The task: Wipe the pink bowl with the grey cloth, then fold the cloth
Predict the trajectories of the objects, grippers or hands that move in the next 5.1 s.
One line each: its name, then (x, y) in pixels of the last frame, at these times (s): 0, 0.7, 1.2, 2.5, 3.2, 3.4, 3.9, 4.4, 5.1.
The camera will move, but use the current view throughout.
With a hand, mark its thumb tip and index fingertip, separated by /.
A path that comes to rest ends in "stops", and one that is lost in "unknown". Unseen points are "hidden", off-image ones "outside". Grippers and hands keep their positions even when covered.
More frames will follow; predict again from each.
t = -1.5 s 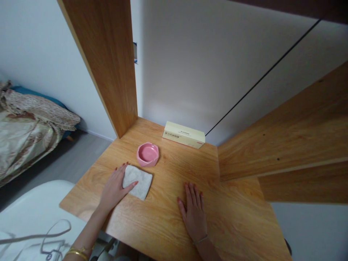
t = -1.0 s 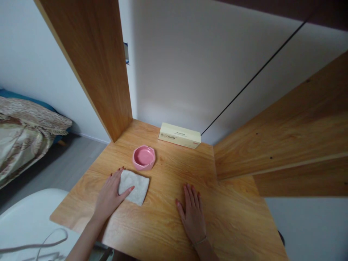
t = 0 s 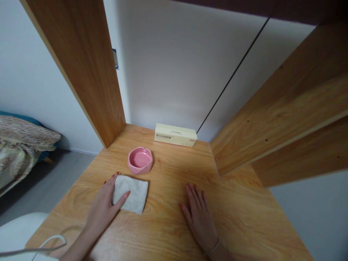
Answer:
left hand: (126, 193)/(119, 175) (117, 189)/(116, 173) (115, 193)/(116, 176) (129, 211)/(129, 188) (133, 208)/(131, 187) (129, 203)/(126, 184) (131, 204)/(129, 188) (130, 208)/(129, 188) (128, 208)/(128, 189)
right hand: (182, 206)/(187, 186) (182, 204)/(186, 184) (183, 205)/(186, 187) (184, 206)/(190, 186) (159, 178)/(156, 169) (152, 173)/(152, 164) (143, 172)/(142, 167) (141, 172)/(141, 168) (149, 194)/(154, 181)

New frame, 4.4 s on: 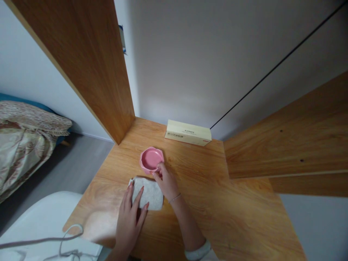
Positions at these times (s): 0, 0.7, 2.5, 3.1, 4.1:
pink bowl: (152, 160) (152, 160) hidden (163, 186) (168, 186)
grey cloth: (147, 194) (148, 193) (168, 197) (172, 185) (176, 188)
right hand: (154, 173)/(153, 169) (161, 195)/(166, 182) (187, 191)/(184, 191) (171, 185)/(177, 172) (177, 183)/(181, 167)

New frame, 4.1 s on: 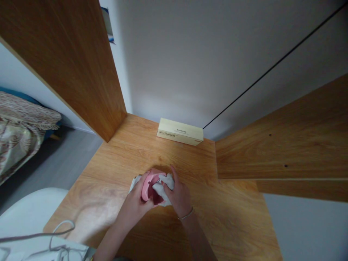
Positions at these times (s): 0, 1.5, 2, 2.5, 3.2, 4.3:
pink bowl: (154, 187) (164, 198) (162, 197) (166, 194) (165, 201) (164, 192)
grey cloth: (164, 188) (172, 198) (174, 204) (173, 207) (171, 224) (177, 213)
left hand: (151, 198)/(150, 172) (160, 203)/(161, 177) (160, 208)/(153, 185) (165, 209)/(154, 182) (159, 214)/(156, 181) (161, 190)/(159, 176)
right hand: (165, 183)/(170, 167) (171, 189)/(175, 172) (174, 189)/(180, 175) (173, 191)/(173, 182) (174, 191)/(177, 174) (173, 184)/(174, 167)

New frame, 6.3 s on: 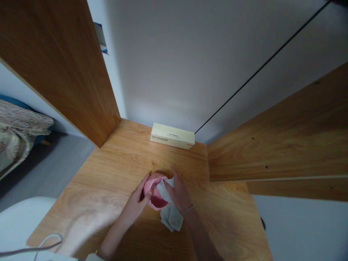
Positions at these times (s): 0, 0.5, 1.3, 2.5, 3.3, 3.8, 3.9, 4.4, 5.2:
pink bowl: (157, 191) (138, 185) (191, 183) stops
grey cloth: (171, 208) (156, 218) (164, 225) (166, 225) (173, 226) (174, 224) (172, 224) (170, 220) (158, 224)
left hand: (151, 190)/(150, 175) (128, 184)/(130, 177) (153, 201)/(154, 192) (163, 216)/(163, 201) (144, 232)/(156, 217) (149, 216)/(159, 203) (154, 229)/(168, 215) outside/(182, 235) outside
right hand: (167, 181)/(171, 167) (159, 205)/(161, 190) (200, 191)/(196, 185) (163, 229)/(168, 205) (203, 218)/(201, 213) (202, 225)/(203, 221) (201, 223)/(202, 221) (199, 231)/(200, 224) (140, 234)/(146, 211)

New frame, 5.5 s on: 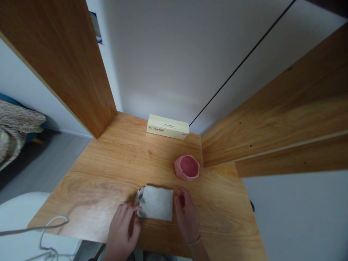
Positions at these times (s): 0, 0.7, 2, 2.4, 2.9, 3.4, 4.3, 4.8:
grey cloth: (155, 203) (187, 201) (182, 199) stops
left hand: (135, 219)/(140, 213) (171, 207)/(180, 200) (175, 215)/(181, 199) (144, 196)/(148, 190) (145, 198)/(149, 196) (143, 199)/(147, 184) stops
right hand: (178, 195)/(176, 189) (199, 203)/(205, 195) (191, 192)/(185, 181) (157, 219)/(151, 200) (153, 216)/(149, 197) (150, 212)/(152, 194) (149, 214)/(151, 196) (184, 182)/(184, 181)

